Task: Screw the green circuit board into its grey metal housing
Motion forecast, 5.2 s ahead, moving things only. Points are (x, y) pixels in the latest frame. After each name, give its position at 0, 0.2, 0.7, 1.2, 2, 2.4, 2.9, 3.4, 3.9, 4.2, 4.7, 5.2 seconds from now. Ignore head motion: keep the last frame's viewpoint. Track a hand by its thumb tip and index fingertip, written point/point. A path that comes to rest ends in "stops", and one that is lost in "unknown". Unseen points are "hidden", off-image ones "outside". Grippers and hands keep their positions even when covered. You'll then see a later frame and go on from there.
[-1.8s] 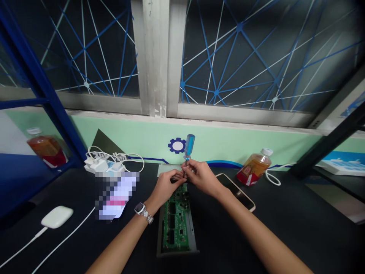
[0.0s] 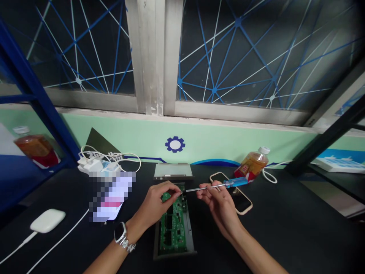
blue-handled screwdriver: (221, 185) (218, 186) (226, 184) (222, 184) (178, 156) (177, 158) (174, 159) (174, 158) (174, 159) (175, 159) stops
grey metal housing with green circuit board: (174, 219) (174, 219) (174, 219) (174, 219) (184, 219) (184, 219) (184, 219) (183, 219) (184, 219) (181, 219) stops
small screw: (182, 192) (182, 191) (161, 194) (144, 197) stops
left hand: (179, 193)/(180, 195) (177, 193)/(180, 195) (152, 186)/(154, 188) (144, 189)/(147, 189) (168, 188)/(175, 183) (169, 187)/(175, 182) (172, 183)/(176, 180) (172, 183)/(176, 181) (170, 194)/(176, 183) (170, 193)/(175, 182) stops
right hand: (211, 186)/(213, 186) (209, 186)/(210, 185) (212, 184)/(213, 184) (207, 188)/(209, 187) (171, 167)/(173, 172) (170, 168)/(172, 173) (167, 166)/(172, 167) (167, 158)/(179, 165) (167, 162)/(173, 165) (170, 160)/(169, 162) (170, 159)/(176, 161) (170, 159)/(177, 158)

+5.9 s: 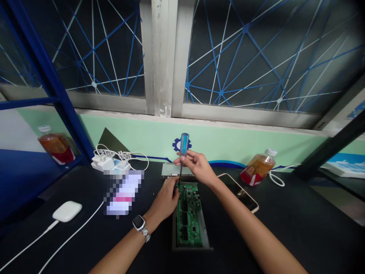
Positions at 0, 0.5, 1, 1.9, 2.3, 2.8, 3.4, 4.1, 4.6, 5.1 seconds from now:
left hand: (177, 189)/(182, 179) (176, 189)/(182, 179) (177, 190)/(182, 180) (177, 189)/(183, 180) (177, 189)/(183, 180) (180, 178)/(185, 175) stops
right hand: (181, 158)/(179, 157) (180, 158)/(182, 157) (179, 163)/(180, 163) (179, 167)/(181, 169) (178, 167)/(179, 167) (179, 166)/(175, 168) (180, 167)/(179, 170) (179, 168)/(181, 168) (179, 167)/(176, 169) (179, 168)/(180, 168)

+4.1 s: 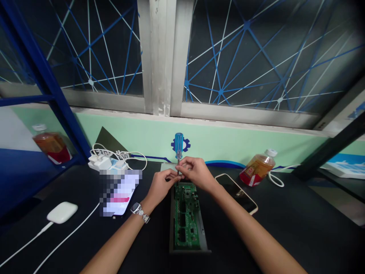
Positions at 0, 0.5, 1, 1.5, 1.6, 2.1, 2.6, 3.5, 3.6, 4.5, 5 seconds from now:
blue-handled screwdriver: (179, 156) (182, 156) (178, 156) (182, 156) (180, 156) (204, 155) (224, 180) (222, 183) (221, 184) (230, 180) (228, 181)
left hand: (181, 177)/(181, 178) (183, 177)/(185, 179) (181, 177)/(178, 178) (180, 179)/(181, 181) (180, 179)/(180, 179) (174, 183)/(176, 178) (181, 196)/(182, 194) (182, 196)/(185, 196) (182, 197)/(185, 194) (154, 186)/(156, 188) (151, 193)/(155, 189)
right hand: (177, 168)/(180, 169) (177, 168)/(174, 169) (177, 168)/(178, 168) (177, 168)/(176, 165) (177, 169)/(178, 168) (196, 163)/(195, 164) (209, 184)/(216, 182) (208, 186)/(215, 186) (208, 186)/(215, 186) (214, 181)/(219, 181) (210, 184)/(216, 183)

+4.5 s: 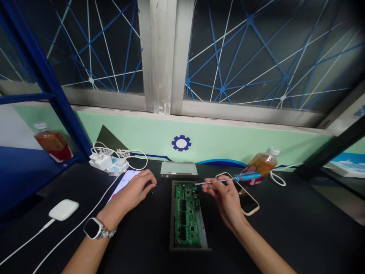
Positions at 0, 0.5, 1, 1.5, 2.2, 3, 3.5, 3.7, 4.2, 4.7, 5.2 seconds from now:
blue-handled screwdriver: (232, 179) (229, 180) (228, 179) (232, 177) (239, 171) (193, 154) (194, 155) (194, 154) (192, 154) stops
left hand: (155, 184)/(157, 186) (152, 191)/(155, 187) (149, 191)/(154, 192) (173, 211)/(185, 206) (194, 189)/(193, 190) (178, 180)/(186, 180) (177, 181)/(185, 180) (177, 181)/(185, 181) (182, 182)/(188, 177) (188, 179)/(190, 178) (187, 179)/(190, 178)
right hand: (215, 180)/(221, 179) (211, 183)/(217, 182) (211, 183)/(217, 182) (215, 180)/(221, 180) (221, 175)/(224, 174) (186, 165)/(186, 171) (186, 165)/(186, 171) (187, 165)/(187, 171) (185, 167)/(186, 174) (186, 157)/(195, 162) (185, 158)/(190, 160)

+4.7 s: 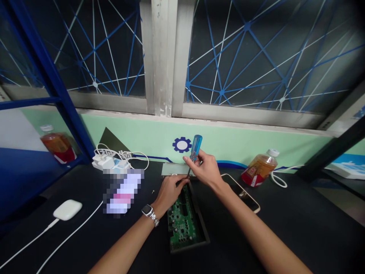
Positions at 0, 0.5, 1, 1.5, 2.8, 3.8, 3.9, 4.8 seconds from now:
right hand: (186, 159)/(195, 164) (185, 159)/(190, 161) (188, 159)/(189, 162) (183, 157)/(197, 164) (186, 165)/(188, 166) (187, 166)/(188, 164) (187, 165)/(188, 165) (186, 163)/(190, 162)

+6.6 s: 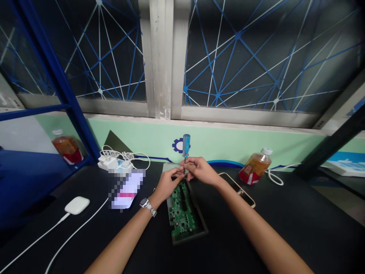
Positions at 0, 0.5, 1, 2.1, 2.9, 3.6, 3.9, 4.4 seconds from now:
blue-handled screwdriver: (186, 155) (187, 156) (187, 156) (222, 176) (221, 180) (226, 180) (222, 181) (220, 177)
left hand: (186, 176)/(187, 173) (188, 176)/(190, 175) (187, 176)/(190, 174) (182, 194)/(183, 190) (182, 190)/(183, 187) (157, 184)/(158, 186) (152, 189)/(154, 191) (164, 181)/(169, 180)
right hand: (183, 166)/(182, 167) (182, 167)/(186, 166) (183, 168)/(181, 166) (207, 179)/(214, 177) (209, 181)/(216, 181) (212, 179)/(218, 179) (209, 182)/(215, 181) (209, 179)/(211, 180)

